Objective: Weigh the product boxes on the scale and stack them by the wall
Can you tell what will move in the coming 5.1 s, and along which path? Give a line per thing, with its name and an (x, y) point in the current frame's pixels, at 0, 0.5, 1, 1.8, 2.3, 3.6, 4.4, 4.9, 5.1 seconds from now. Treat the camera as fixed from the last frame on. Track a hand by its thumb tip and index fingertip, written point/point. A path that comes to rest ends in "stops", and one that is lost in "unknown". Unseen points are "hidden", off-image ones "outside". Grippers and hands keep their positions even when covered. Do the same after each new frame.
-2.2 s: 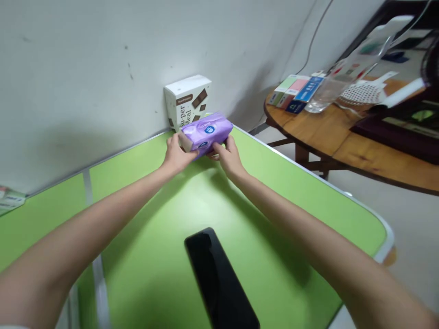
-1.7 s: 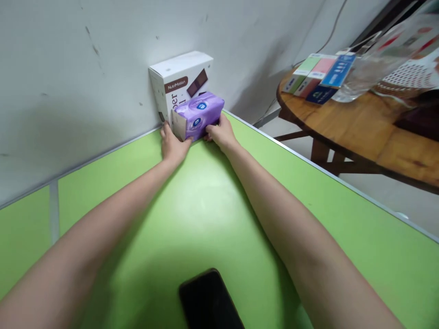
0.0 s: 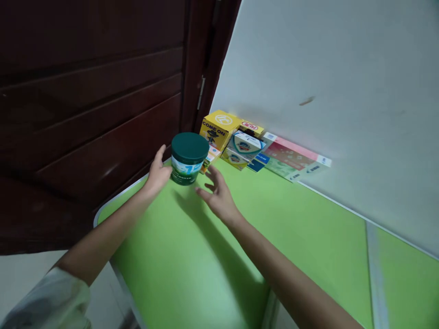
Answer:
green lidded jar: (188, 158) (210, 188) outside (344, 309) outside outside stops
orange and pink box: (211, 160) (211, 160) (211, 160) (211, 160) (211, 160) (211, 160) (211, 160) (207, 163) (210, 179)
left hand: (173, 170)/(168, 145) (204, 204)/(198, 173) outside/(398, 315) outside/(401, 316) unknown
right hand: (194, 190)/(206, 165) (211, 211)/(228, 174) outside outside unknown

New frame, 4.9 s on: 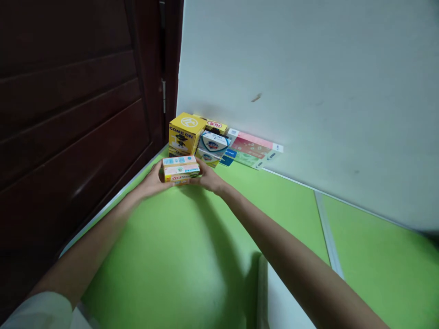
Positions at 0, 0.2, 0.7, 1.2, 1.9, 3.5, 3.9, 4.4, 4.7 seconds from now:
orange and pink box: (181, 170) (186, 186) (324, 283) (325, 312) outside outside stops
left hand: (175, 185)/(169, 163) (181, 201)/(176, 179) (292, 308)/(286, 254) outside/(285, 251) outside/(372, 293) outside outside (271, 260)/(292, 254) (217, 202)/(225, 185)
right hand: (185, 182)/(187, 158) (194, 202)/(189, 178) outside/(332, 277) outside/(360, 308) outside unknown

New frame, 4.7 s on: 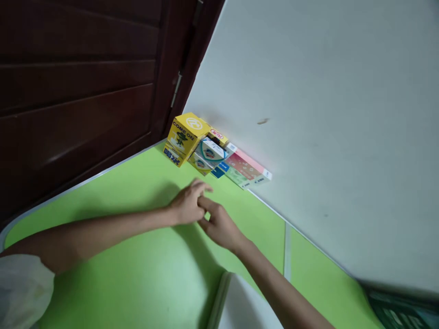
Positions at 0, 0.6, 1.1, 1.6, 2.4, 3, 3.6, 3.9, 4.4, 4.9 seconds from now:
white and blue soap box: (212, 152) (214, 152) (274, 307) outside outside outside outside outside outside outside
left hand: (198, 208)/(210, 194) (203, 192)/(215, 186) (230, 293)/(245, 274) outside/(254, 300) outside outside outside outside unknown
right hand: (200, 218)/(193, 215) (218, 160)/(222, 156) outside/(283, 302) outside outside outside outside unknown

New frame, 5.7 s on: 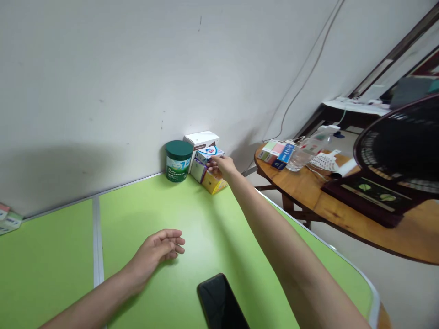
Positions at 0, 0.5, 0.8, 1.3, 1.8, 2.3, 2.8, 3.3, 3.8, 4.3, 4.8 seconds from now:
white and yellow soap box: outside outside outside outside outside outside outside (167, 304) (219, 159) (210, 149) (209, 150)
left hand: (176, 241)/(181, 235) (127, 321)/(133, 267) outside outside outside outside outside (154, 304)/(139, 319) (202, 216)/(201, 199) (204, 217)/(202, 203) (180, 263)/(187, 252)
right hand: (211, 157)/(210, 157) (147, 313)/(131, 315) unknown

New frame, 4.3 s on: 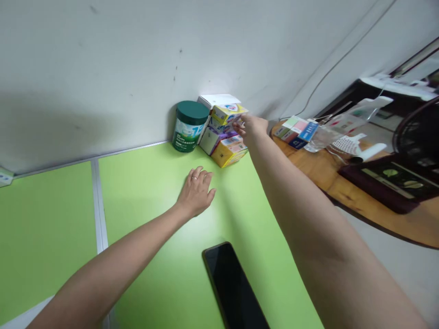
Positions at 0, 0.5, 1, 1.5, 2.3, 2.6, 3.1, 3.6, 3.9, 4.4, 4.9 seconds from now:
large yellow box: outside outside outside outside outside hidden outside (164, 182) (217, 155) (213, 138) (203, 147)
left hand: (215, 189)/(212, 175) (187, 230)/(195, 221) outside/(25, 299) unknown
right hand: (239, 117)/(243, 114) (182, 237)/(178, 239) outside outside unknown

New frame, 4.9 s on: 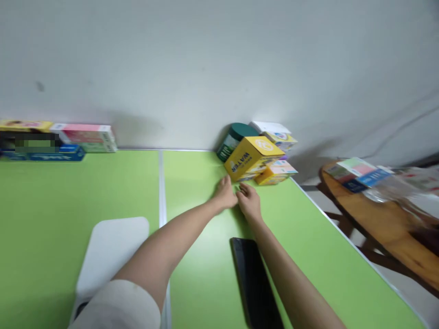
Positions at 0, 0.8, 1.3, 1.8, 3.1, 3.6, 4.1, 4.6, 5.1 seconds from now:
long black toothpaste box: (29, 143) (29, 143) (44, 145) (45, 165) (158, 243) (259, 211) (274, 188) (274, 187) (251, 196)
left hand: (236, 194)/(230, 173) (63, 200)/(80, 184) (16, 156)/(3, 139) (23, 201)/(7, 167) (121, 252)/(120, 230) (229, 215)/(227, 200) (256, 193)/(254, 181) (253, 192)/(252, 178) (211, 230)/(209, 227)
right hand: (238, 190)/(237, 182) (51, 216)/(41, 208) unknown

